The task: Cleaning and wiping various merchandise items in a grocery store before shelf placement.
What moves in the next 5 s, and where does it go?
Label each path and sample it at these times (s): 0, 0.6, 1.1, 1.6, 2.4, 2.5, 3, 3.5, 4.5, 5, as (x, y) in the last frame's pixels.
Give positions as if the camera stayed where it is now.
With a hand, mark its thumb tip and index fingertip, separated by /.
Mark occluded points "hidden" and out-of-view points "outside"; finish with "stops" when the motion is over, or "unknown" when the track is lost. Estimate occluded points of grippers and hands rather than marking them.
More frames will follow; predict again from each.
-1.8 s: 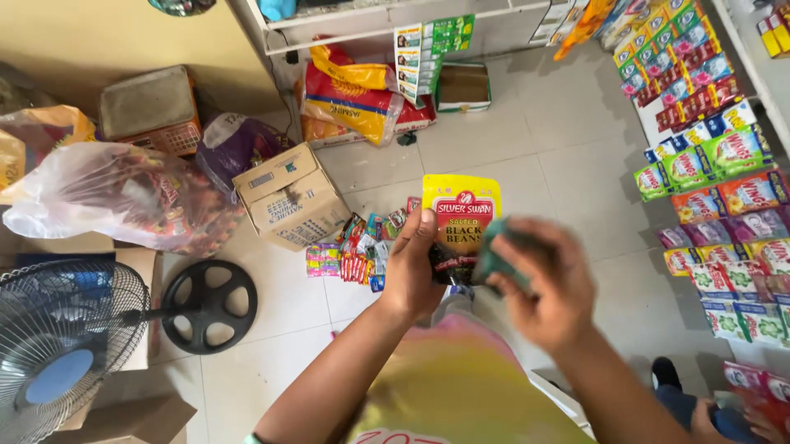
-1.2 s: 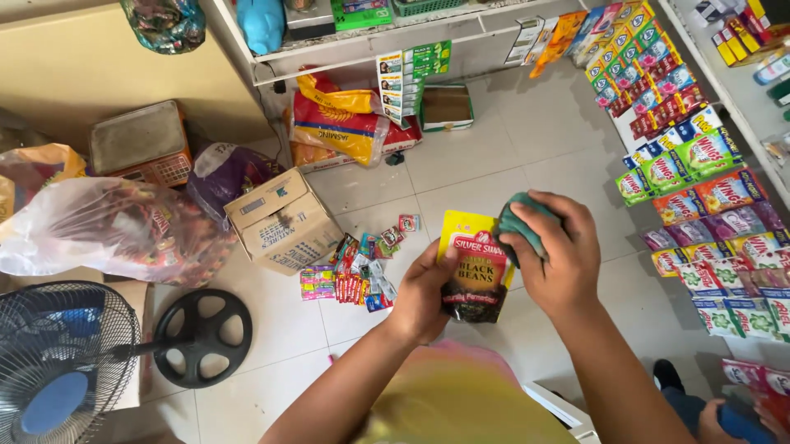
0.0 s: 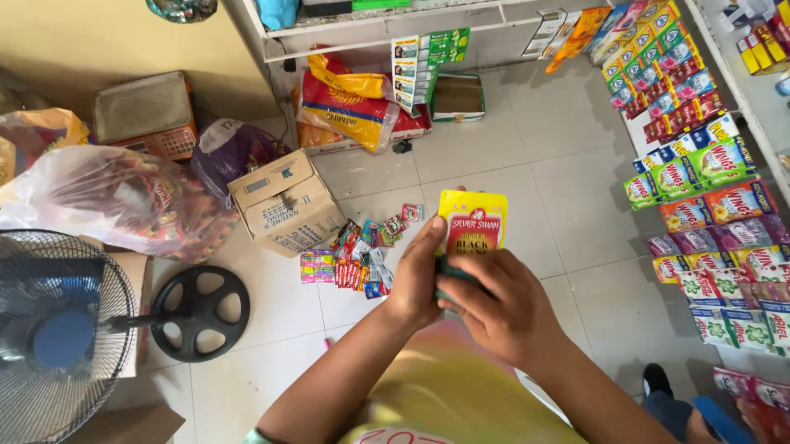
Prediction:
yellow Silver Swan black beans pouch: (470, 239) (451, 210) (427, 201) (434, 208) (455, 224) (460, 229) (453, 221) (462, 218) (459, 233) (477, 253)
dark green wiping cloth: (454, 280) (502, 232) (486, 234) (489, 227) (514, 212) (520, 202) (504, 235) (503, 230) (487, 214) (500, 177)
left hand: (437, 219)/(463, 195) (431, 197)/(450, 186) (399, 185)/(423, 173) (404, 191)/(428, 182) (422, 207)/(442, 195) (429, 210)/(451, 200) (430, 210)/(448, 202) (457, 212)/(439, 186) (454, 265)/(477, 223) (469, 295)/(496, 233)
right hand: (457, 297)/(448, 276) (485, 242)/(494, 218) (469, 243)/(482, 217) (468, 233)/(485, 210) (489, 215)/(512, 194) (495, 206)/(521, 186) (491, 228)/(499, 205) (480, 225)/(494, 207) (489, 223)/(488, 195) (508, 198)/(500, 181)

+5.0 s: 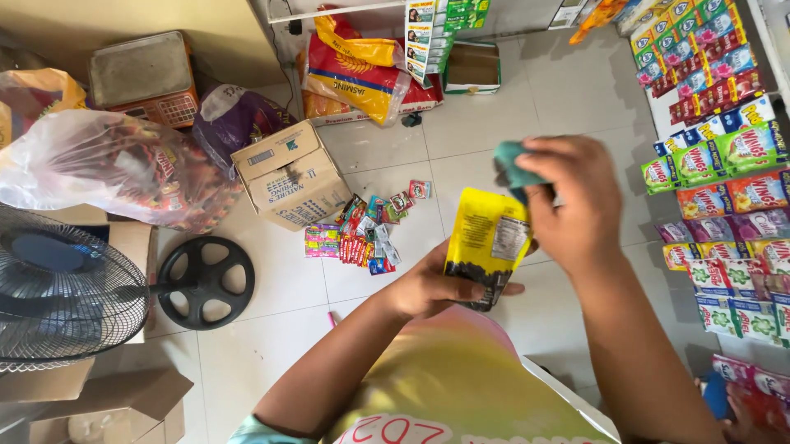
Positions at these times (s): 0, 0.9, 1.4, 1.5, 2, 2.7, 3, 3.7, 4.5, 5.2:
yellow Silver Swan black beans pouch: (486, 248) (479, 244) (471, 251) (470, 249) (477, 224) (501, 218) (530, 226) (548, 249) (669, 213) (759, 162)
dark green wiping cloth: (518, 169) (498, 185) (463, 235) (466, 218) (503, 260) (579, 240) (532, 270) (549, 253) (675, 215) (778, 169)
left hand: (476, 291)/(508, 226) (474, 287)/(486, 206) (474, 290)/(493, 213) (475, 289)/(496, 227) (466, 274)/(483, 211) (474, 204)/(505, 194) (500, 214)/(530, 204) (525, 254)/(548, 241) (674, 228)/(672, 197) (751, 136)/(753, 138)
right hand: (524, 191)/(519, 174) (505, 204)/(483, 184) (499, 219)/(479, 206) (497, 219)/(473, 205) (507, 264)/(508, 228) (572, 244)/(591, 217) (530, 271)/(547, 242) (547, 269)/(560, 237) (669, 247)/(699, 203) (762, 189)/outside

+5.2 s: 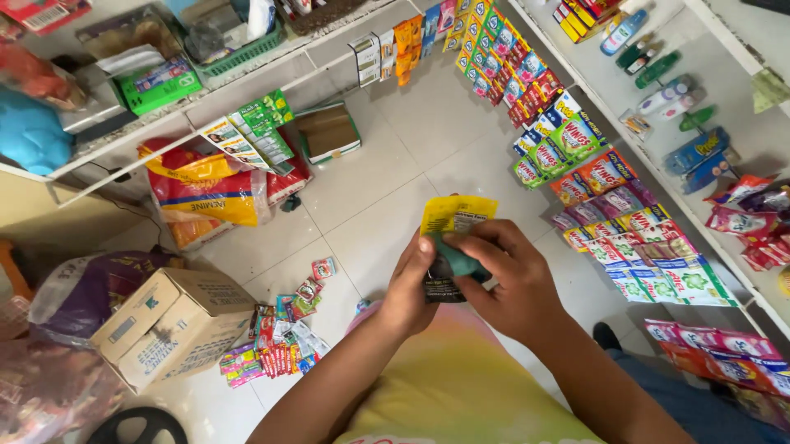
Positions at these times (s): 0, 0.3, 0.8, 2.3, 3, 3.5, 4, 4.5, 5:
yellow Silver Swan black beans pouch: (454, 244) (442, 215) (437, 172) outside outside outside (497, 10) (430, 42) (412, 120)
dark green wiping cloth: (459, 255) (445, 219) (447, 180) outside outside outside (506, 13) (432, 20) (408, 77)
left hand: (420, 236)/(455, 212) (408, 205)/(446, 194) (434, 170)/(451, 156) outside outside outside (491, 7)/(497, 1) (395, 22)/(434, 26) (419, 136)/(422, 88)
right hand: (462, 272)/(453, 234) (455, 237)/(447, 196) (591, 155)/(590, 139) outside unknown

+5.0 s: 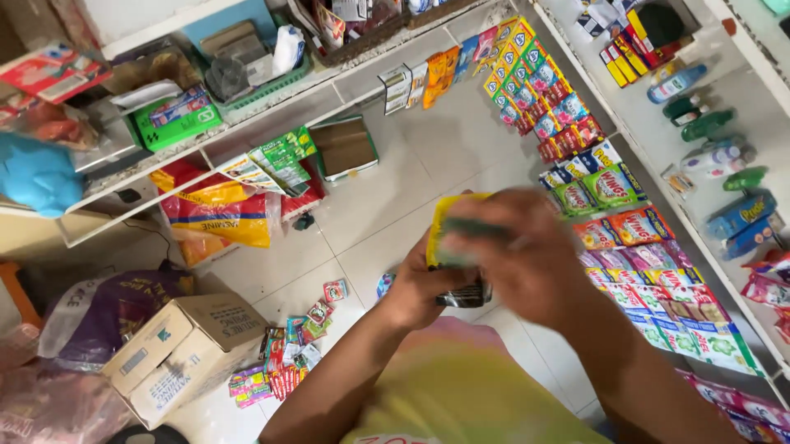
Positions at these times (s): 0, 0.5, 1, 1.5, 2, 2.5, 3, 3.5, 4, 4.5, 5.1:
yellow Silver Swan black beans pouch: (457, 250) (477, 419) outside outside outside outside outside outside outside (279, 440) (282, 405)
dark green wiping cloth: (467, 239) (483, 436) outside outside outside outside outside outside outside outside outside
left hand: (466, 276)/(470, 209) outside/(484, 378) outside outside outside outside outside outside outside outside/(293, 403) (241, 414)/(286, 381)
right hand: (504, 234)/(472, 208) outside outside outside outside outside outside outside outside outside outside

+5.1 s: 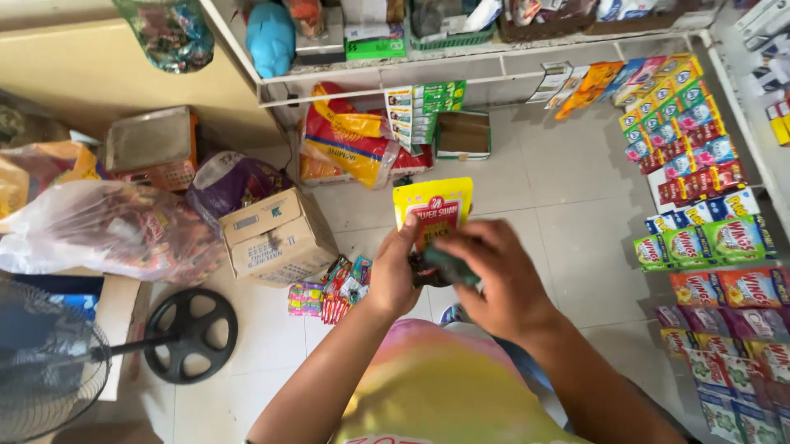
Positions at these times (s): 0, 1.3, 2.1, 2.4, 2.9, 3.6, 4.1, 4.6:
yellow Silver Swan black beans pouch: (433, 229) (579, 14) outside outside outside outside outside outside
dark green wiping cloth: (449, 268) (621, 33) outside outside outside outside outside outside
left hand: (406, 218)/(438, 217) outside/(571, 0) outside outside outside outside outside outside
right hand: (461, 281)/(440, 241) (603, 23)/(602, 18) outside outside outside outside outside outside

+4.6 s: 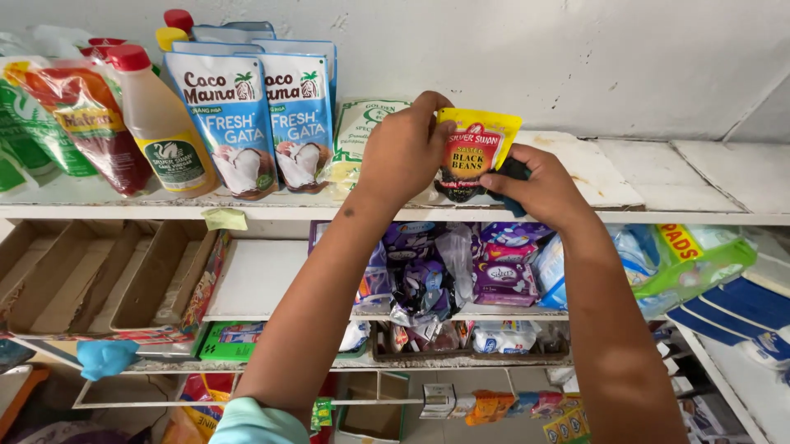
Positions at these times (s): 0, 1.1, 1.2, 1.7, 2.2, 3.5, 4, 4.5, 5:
dark green wiping cloth: (511, 183) outside outside outside outside outside outside outside outside
left hand: (450, 125)/(445, 111) outside outside outside outside outside outside outside outside
right hand: (482, 183)/(482, 161) outside/(278, 440) outside outside outside outside outside outside outside

